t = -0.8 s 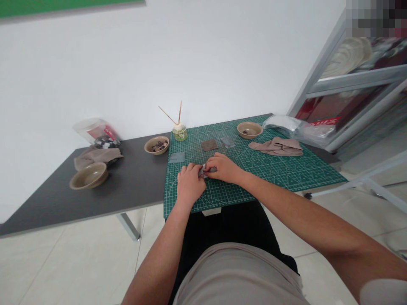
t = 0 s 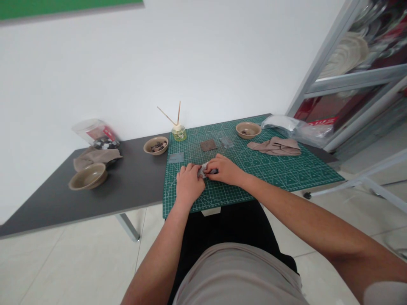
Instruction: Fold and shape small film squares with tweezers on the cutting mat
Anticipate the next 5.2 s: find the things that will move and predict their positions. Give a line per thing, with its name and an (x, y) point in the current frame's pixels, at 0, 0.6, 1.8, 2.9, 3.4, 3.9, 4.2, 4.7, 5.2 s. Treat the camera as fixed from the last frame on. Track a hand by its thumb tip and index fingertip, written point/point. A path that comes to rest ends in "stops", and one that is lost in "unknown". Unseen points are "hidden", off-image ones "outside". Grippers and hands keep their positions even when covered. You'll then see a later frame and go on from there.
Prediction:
gray square pad: (205, 170) (204, 170) (204, 170) (205, 170) (205, 170) (206, 171) (208, 168) (202, 168) (201, 162)
small dark metallic piece: hidden hidden hidden hidden hidden hidden (203, 170) (189, 166) (186, 166)
left hand: (199, 175)/(201, 168) (199, 175)/(201, 168) (199, 176)/(201, 168) (199, 176)/(202, 169) (199, 176)/(202, 169) (202, 175)/(203, 169) (206, 175)/(205, 168) (193, 169)/(190, 162) (187, 171)/(189, 164)
right hand: (206, 175)/(208, 177) (206, 174)/(209, 175) (206, 173)/(208, 175) (207, 170)/(209, 172) (207, 174)/(207, 176) (206, 174)/(202, 167) (211, 174)/(206, 161) (205, 174)/(205, 162) (202, 165)/(203, 163)

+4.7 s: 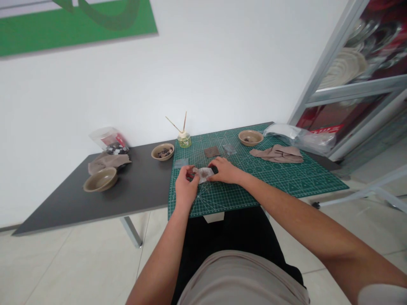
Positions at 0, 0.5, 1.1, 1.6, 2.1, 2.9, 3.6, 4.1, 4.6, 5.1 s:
left hand: (197, 174)/(195, 168) (192, 176)/(193, 170) (199, 174)/(197, 173) (202, 176)/(200, 178) (200, 177)/(199, 179) (200, 175)/(199, 179) (201, 174)/(199, 176) (200, 175)/(197, 178) (200, 175)/(196, 178) (201, 174)/(195, 171)
right hand: (208, 180)/(208, 168) (206, 171)/(207, 169) (208, 168)/(207, 168) (206, 177)/(197, 172) (205, 179)/(194, 173) (208, 180)/(194, 172) (208, 178)/(195, 169) stops

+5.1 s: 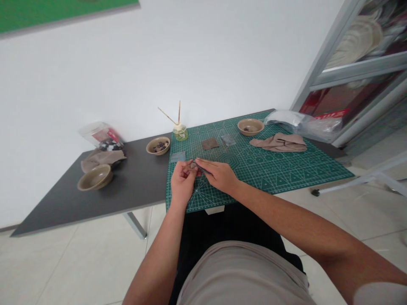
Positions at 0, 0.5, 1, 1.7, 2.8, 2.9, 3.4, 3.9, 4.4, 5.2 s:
left hand: (198, 168)/(191, 165) (196, 167)/(196, 168) (195, 168)/(196, 173) (196, 169)/(195, 173) (196, 169)/(195, 173) (196, 169)/(196, 172) (196, 168)/(195, 171) (197, 169)/(195, 171) (197, 168)/(195, 171) (201, 169)/(198, 165)

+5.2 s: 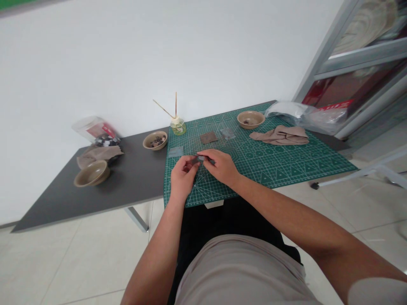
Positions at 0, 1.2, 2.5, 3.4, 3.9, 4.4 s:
right hand: (205, 159)/(196, 155) (199, 163)/(197, 162) stops

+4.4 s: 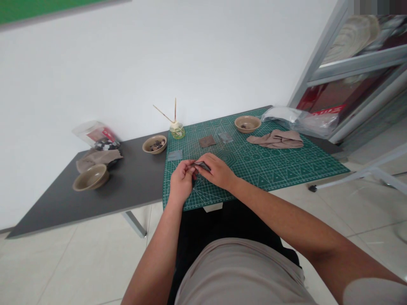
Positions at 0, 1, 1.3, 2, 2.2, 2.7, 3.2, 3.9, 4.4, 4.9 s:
left hand: (194, 168)/(196, 163) (197, 167)/(195, 165) (196, 168)/(194, 168) (196, 168)/(195, 171) (196, 168)/(196, 171) (196, 168)/(195, 171) (190, 165)/(188, 159) (195, 170)/(197, 163) (198, 170)/(199, 162) (199, 174)/(199, 172)
right hand: (197, 167)/(196, 168) (199, 164)/(199, 164) (198, 164)/(200, 165) (198, 165)/(201, 166) (198, 165)/(201, 165) (199, 165)/(199, 164) (202, 162)/(201, 152) (199, 170)/(197, 161) (202, 167)/(203, 163) (202, 172)/(201, 171)

